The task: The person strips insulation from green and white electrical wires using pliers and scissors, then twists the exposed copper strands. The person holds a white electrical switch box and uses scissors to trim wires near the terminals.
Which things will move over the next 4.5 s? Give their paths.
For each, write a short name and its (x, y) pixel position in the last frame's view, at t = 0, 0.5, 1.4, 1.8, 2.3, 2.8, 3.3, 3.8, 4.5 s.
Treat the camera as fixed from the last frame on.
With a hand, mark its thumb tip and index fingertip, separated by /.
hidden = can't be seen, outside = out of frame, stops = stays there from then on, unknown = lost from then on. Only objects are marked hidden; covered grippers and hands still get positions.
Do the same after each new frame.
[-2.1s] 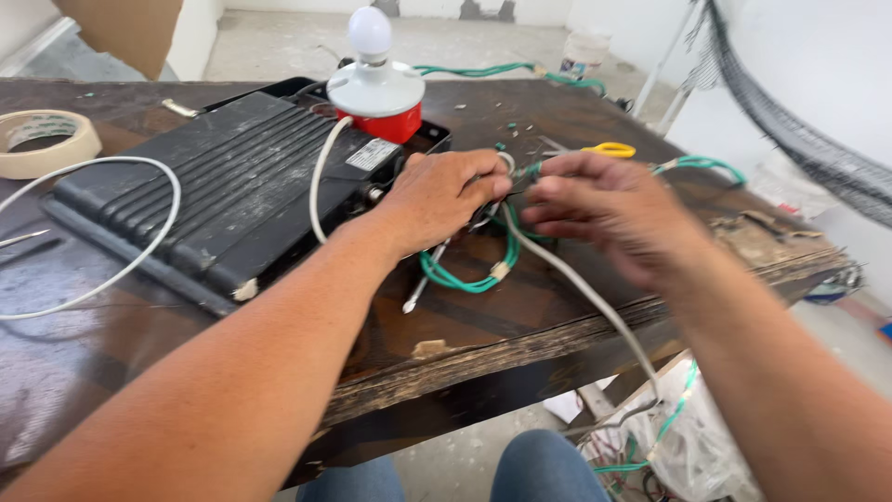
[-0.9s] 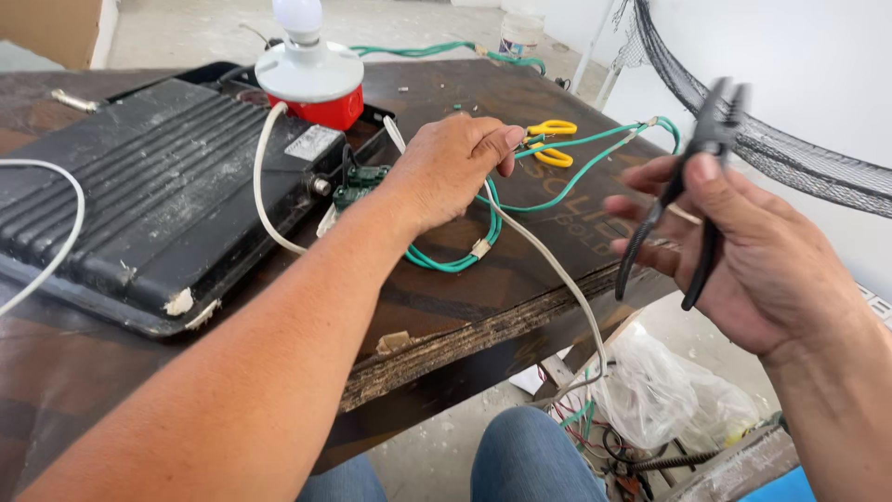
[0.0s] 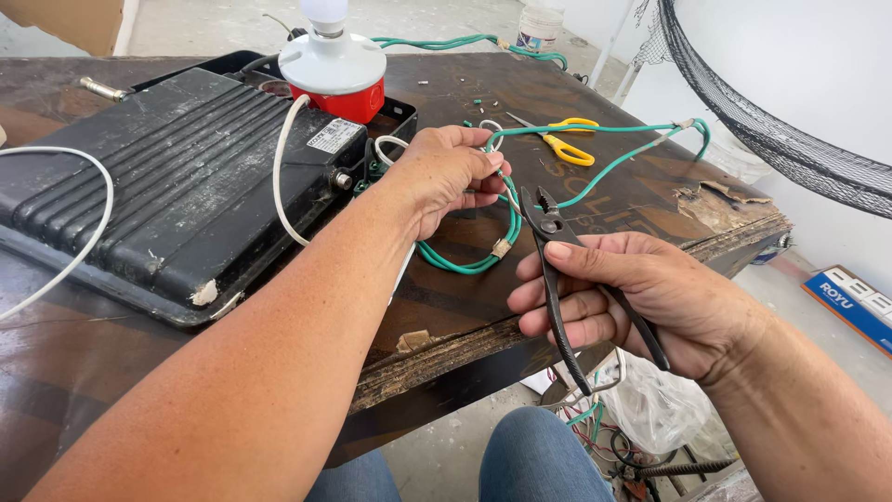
black slip-joint pliers: (569, 262) (560, 251) (567, 248) (559, 255) (566, 254) (572, 259) (572, 257) (586, 263) (763, 228)
green electrical wire: (506, 174) (511, 170) (525, 166) (523, 171) (513, 165) (518, 175) (514, 168) (514, 171) (480, 165)
left hand: (500, 154)/(493, 137) (512, 160)/(507, 136) (534, 169)/(517, 119) (517, 97)/(537, 123) (512, 90)/(496, 121) (513, 108)/(496, 134) (510, 96)/(496, 123) (512, 103)/(498, 126) (473, 109)/(484, 123)
right hand: (560, 242)/(530, 274) (553, 234)/(523, 263) (543, 236)/(540, 266) (534, 253)/(547, 287) (592, 224)/(568, 264) (580, 282)/(596, 307) (589, 271)/(564, 296) (596, 276)/(592, 288) (766, 254)/(724, 264)

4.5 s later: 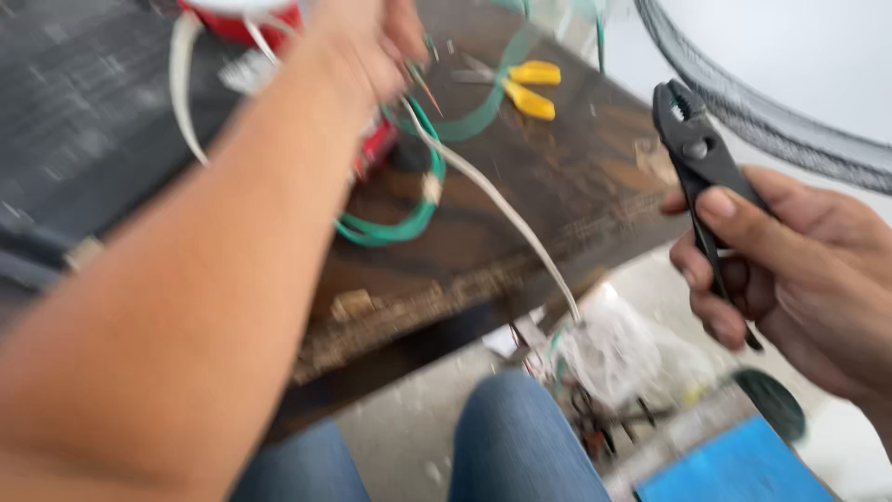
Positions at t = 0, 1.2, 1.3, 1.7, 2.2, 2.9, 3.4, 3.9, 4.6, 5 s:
black slip-joint pliers: (708, 181) (560, 164) (560, 164) (560, 164) (560, 164) (560, 164) (560, 164) (560, 164) (560, 164) hidden
green electrical wire: (425, 119) (480, 153) (480, 153) (480, 153) (480, 153) (480, 153) (479, 157) (472, 106) (530, 115) (441, 109)
white electrical cable: (509, 213) (509, 213) (509, 213) (509, 213) (509, 213) (509, 213) (545, 221) (528, 187) (526, 230) (526, 230)
left hand: (416, 54)/(428, 70) (474, 56)/outside (514, 83)/(544, 25) (562, 139)/(600, 83) (488, 173)/(508, 135) (493, 191)/(503, 161) (488, 159)/(425, 188) (452, 49)/(427, 90) (524, 66)/(516, 121) (442, 34)/(466, 73)
right hand: (710, 208)/(669, 220) outside outside unknown

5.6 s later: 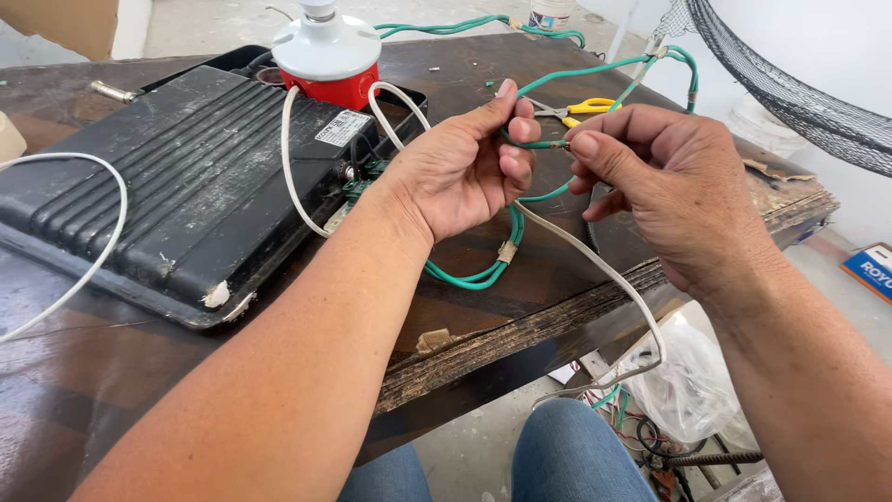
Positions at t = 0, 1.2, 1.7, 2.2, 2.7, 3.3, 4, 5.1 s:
black slip-joint pliers: hidden (615, 202) (670, 160) (627, 163) (632, 158) (631, 157) (639, 163) (633, 168)
green electrical wire: (521, 142) (501, 82) (520, 81) (542, 107) (538, 97) (537, 97) (537, 95) (543, 91)
left hand: (508, 77)/(522, 110) (475, 59)/(489, 70) (505, 58)/(507, 81) (512, 69)/(529, 81) (545, 88)/(542, 101) (552, 89)/(548, 102) (553, 86)/(546, 102) (561, 86)/(552, 99)
right hand: (582, 141)/(572, 148) (630, 176)/(632, 192) (644, 167)/(637, 170) (606, 167)/(594, 168) (617, 163)/(602, 174) (617, 161)/(604, 174) (629, 171)/(617, 183) (620, 180)/(601, 191)

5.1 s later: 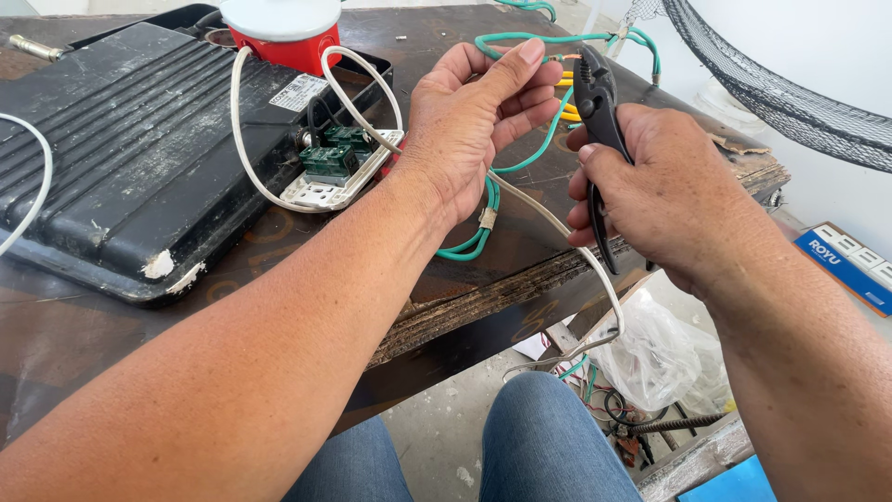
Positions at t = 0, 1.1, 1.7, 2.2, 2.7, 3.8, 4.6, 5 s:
black slip-joint pliers: (602, 139) (608, 110) (589, 71) (574, 89) (596, 113) (573, 188) (578, 203) (555, 229)
green electrical wire: (509, 53) (517, 49) (533, 29) (530, 44) (506, 65) (487, 127) stops
left hand: (529, 50)/(520, 65) (603, 63)/(560, 73) (695, 102)/(615, 120) (650, 130)/(592, 146) (484, 22)/(496, 44) (479, 66)/(448, 99) (476, 63)/(443, 98) (466, 68)/(438, 108)
right hand: (588, 151)/(570, 163) (557, 120)/(591, 173) (570, 102)/(566, 147) (559, 107)/(550, 145) (576, 126)/(614, 163) (597, 220)/(608, 217) (585, 239)/(585, 232) (559, 220)/(517, 253)

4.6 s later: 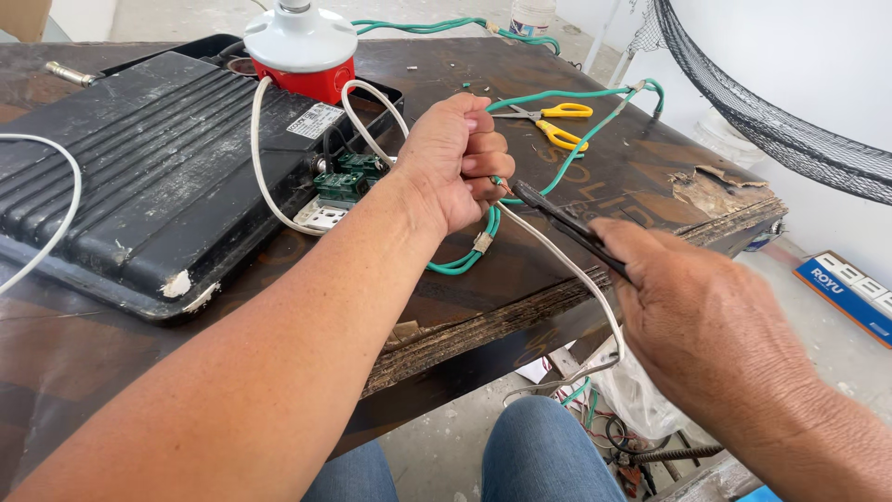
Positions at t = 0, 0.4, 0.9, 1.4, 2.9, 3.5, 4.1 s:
black slip-joint pliers: (583, 233) (560, 258) (589, 256) (584, 245) (572, 232) (574, 236) (557, 267)
green electrical wire: (495, 156) (493, 155) (494, 163) (487, 168) (487, 178) (488, 178) (493, 153)
left hand: (486, 97)/(454, 130) (476, 102)/(450, 139) (490, 106)/(450, 140) (493, 115)/(447, 142) (500, 123)/(457, 146) (499, 121)/(456, 143) (499, 72)/(467, 122)
right hand: (589, 268)/(590, 260) (565, 249)/(523, 280) (589, 267)/(579, 299) (588, 259)/(588, 282) (604, 254)/(561, 225) (593, 266)/(575, 247) (585, 252)/(574, 330)

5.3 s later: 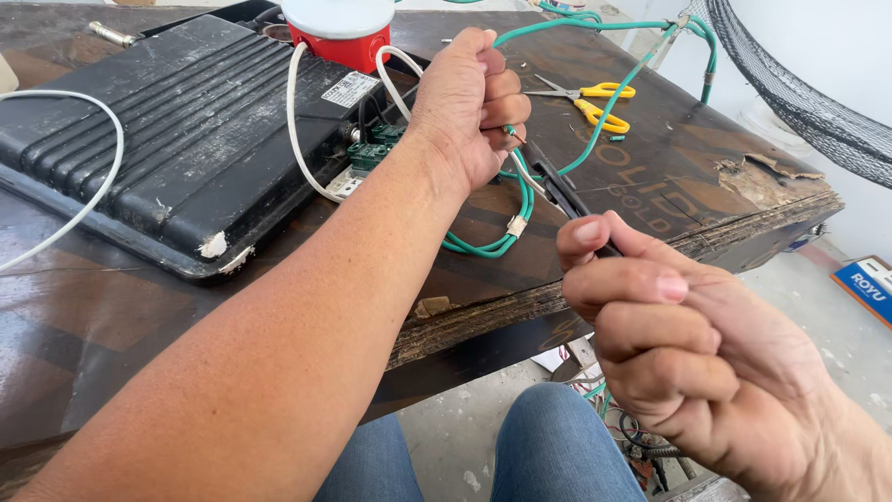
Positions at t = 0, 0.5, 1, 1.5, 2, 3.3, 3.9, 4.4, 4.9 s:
black slip-joint pliers: (578, 213) (623, 188) (589, 239) (620, 191) (616, 224) (683, 157) (662, 195) (640, 207) (661, 209)
green electrical wire: (507, 112) (518, 112) (532, 115) (518, 112) (517, 110) (516, 103) (522, 126) (527, 118) (535, 112)
left hand: (493, 32)/(474, 72) (495, 36)/(485, 69) (518, 25)/(490, 86) (510, 28)/(481, 76) (501, 22)/(477, 68) (482, 64)/(472, 81) (505, 52)/(491, 81) (509, 60)/(492, 81) (510, 61)/(500, 78)
right hand: (639, 240)/(584, 273) (622, 219)/(659, 220) (612, 236)/(590, 309) (632, 214)/(659, 236) (619, 224)/(595, 249) (701, 145)/(697, 174) (680, 215)/(651, 239) (646, 220)/(620, 232) (660, 216)/(644, 245)

